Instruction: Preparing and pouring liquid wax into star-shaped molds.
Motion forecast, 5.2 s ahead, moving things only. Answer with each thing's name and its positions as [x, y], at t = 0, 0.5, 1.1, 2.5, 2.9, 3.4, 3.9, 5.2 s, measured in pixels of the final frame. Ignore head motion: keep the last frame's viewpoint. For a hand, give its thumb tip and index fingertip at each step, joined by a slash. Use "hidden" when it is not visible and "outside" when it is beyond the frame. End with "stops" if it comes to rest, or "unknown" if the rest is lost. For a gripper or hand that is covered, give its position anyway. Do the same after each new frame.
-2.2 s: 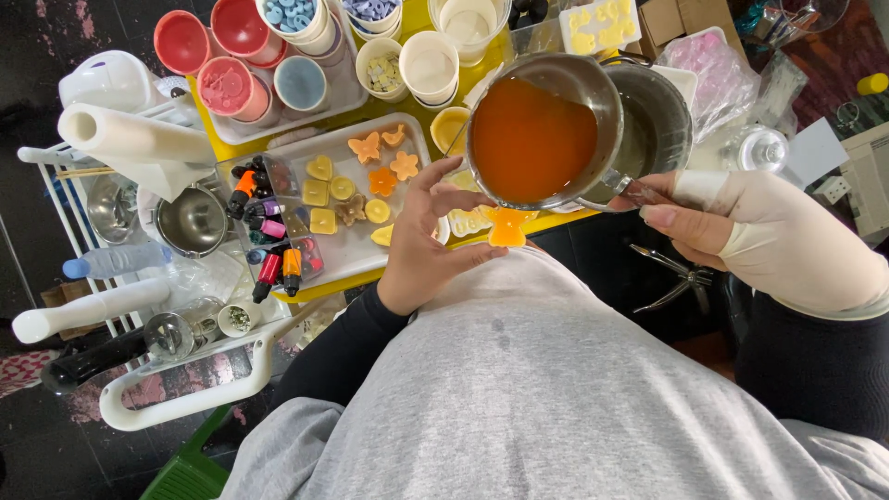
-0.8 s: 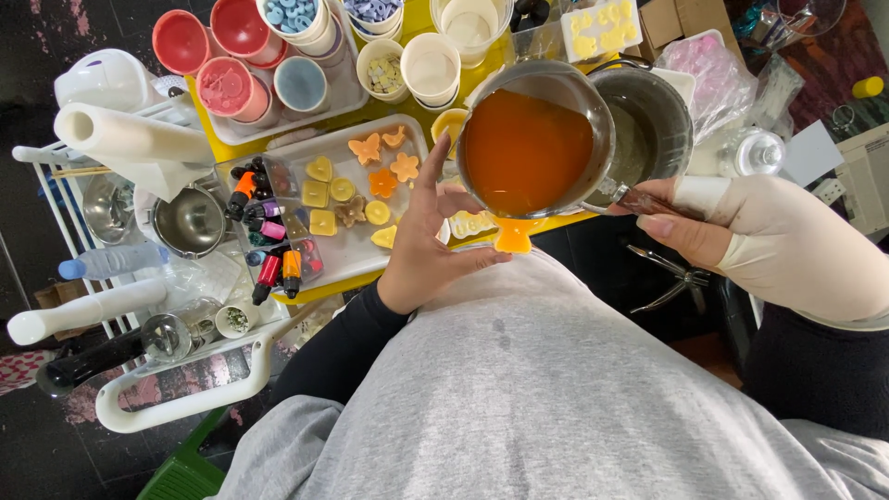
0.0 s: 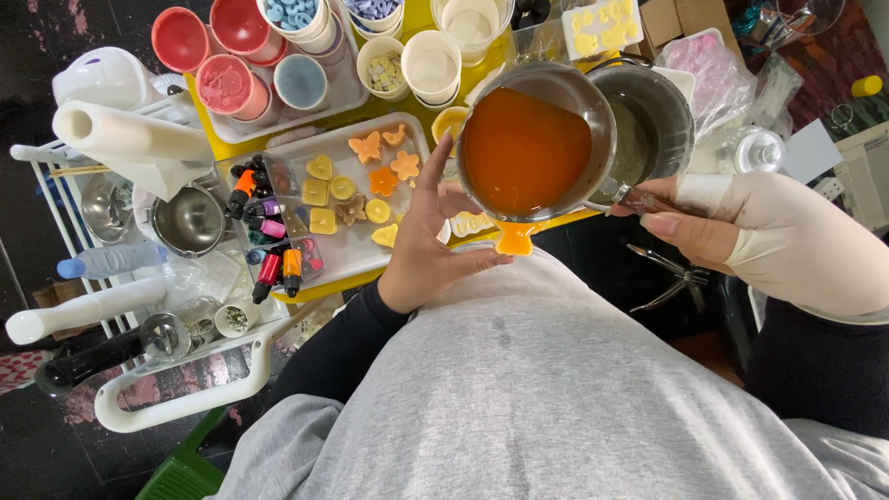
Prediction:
small steel saucepan with wooden handle: [536, 140] [560, 134] [565, 147] [656, 133] [626, 138] [608, 129] [601, 133] [610, 134]
yellow star-shaped silicone mold: [515, 237] [501, 245] [489, 240] [502, 219] [505, 214] stops
left hand: [510, 259]/[445, 135] [492, 275]/[451, 162] [484, 270]/[479, 221] [505, 244]/[484, 202] stops
right hand: [650, 221]/[630, 206] [667, 203]/[643, 212] [654, 219]/[625, 229] [732, 203]/[690, 221] [697, 198]/[665, 215] [667, 191]/[639, 203] [658, 191]/[635, 209] [654, 200]/[660, 223]

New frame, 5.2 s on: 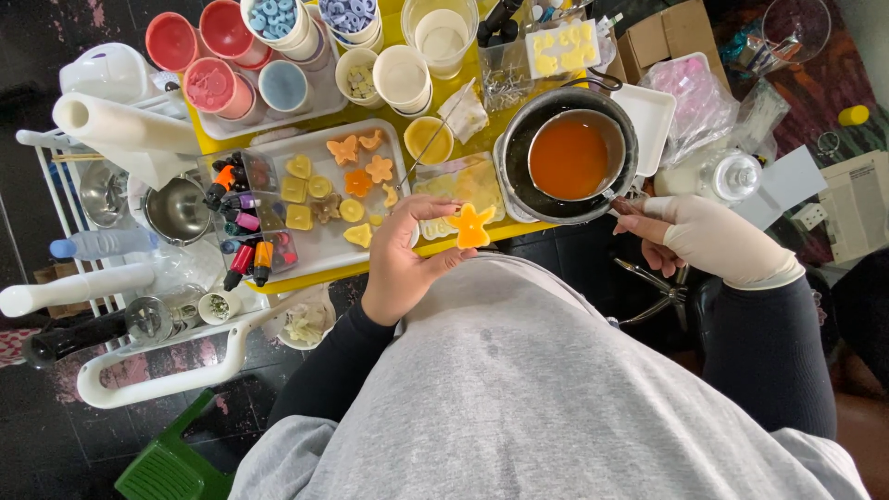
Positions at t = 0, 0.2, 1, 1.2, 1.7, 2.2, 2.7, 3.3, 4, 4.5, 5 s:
small steel saucepan with wooden handle: [575, 154] [576, 166] [569, 172] stops
yellow star-shaped silicone mold: [471, 226] [472, 226] [474, 226] [473, 227] [473, 233] [480, 231] [546, 227] [615, 230] [620, 226] [626, 227] [646, 224]
left hand: [474, 253]/[452, 211] [475, 251]/[452, 210] [478, 252]/[454, 210] [477, 255]/[453, 213] [474, 259]/[454, 218] [476, 264]/[457, 214] [446, 218]/[437, 175] [551, 170]/[581, 134] [561, 181]/[592, 139] [573, 188]/[599, 154] [537, 177]/[571, 126]
right hand: [616, 220]/[623, 241] [619, 226]/[630, 252] [625, 230]/[628, 244] [641, 221]/[652, 218] [481, 272]/[480, 203] [488, 262]/[492, 197] [541, 259]/[563, 195] [608, 253]/[640, 199] [611, 256]/[646, 200] [617, 258]/[650, 201] [632, 251]/[667, 198]

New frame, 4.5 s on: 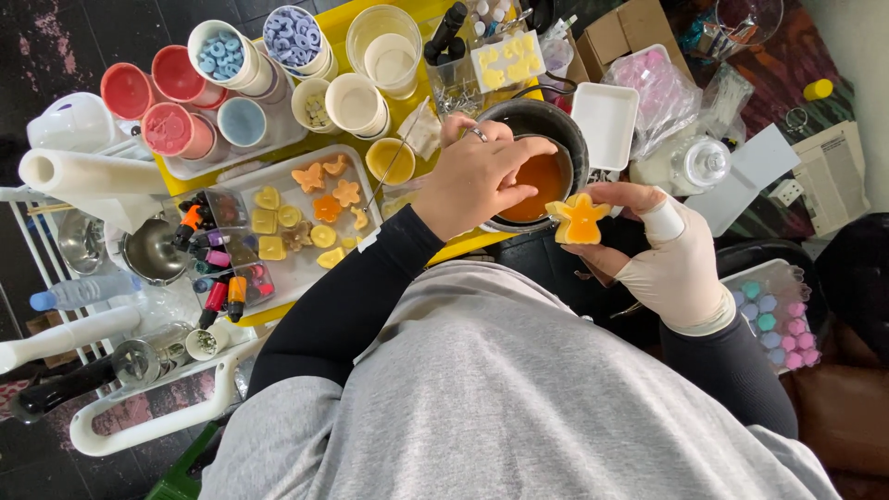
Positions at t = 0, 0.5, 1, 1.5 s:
yellow star-shaped silicone mold: [578, 219] [598, 214] [589, 219] [593, 219]
left hand: [529, 184]/[548, 149] [493, 177]/[519, 124] [511, 166]/[514, 115] [504, 181]/[530, 127]
right hand: [574, 250]/[597, 192] [589, 242]/[615, 187] [581, 248]/[606, 197] [586, 249]/[611, 197]

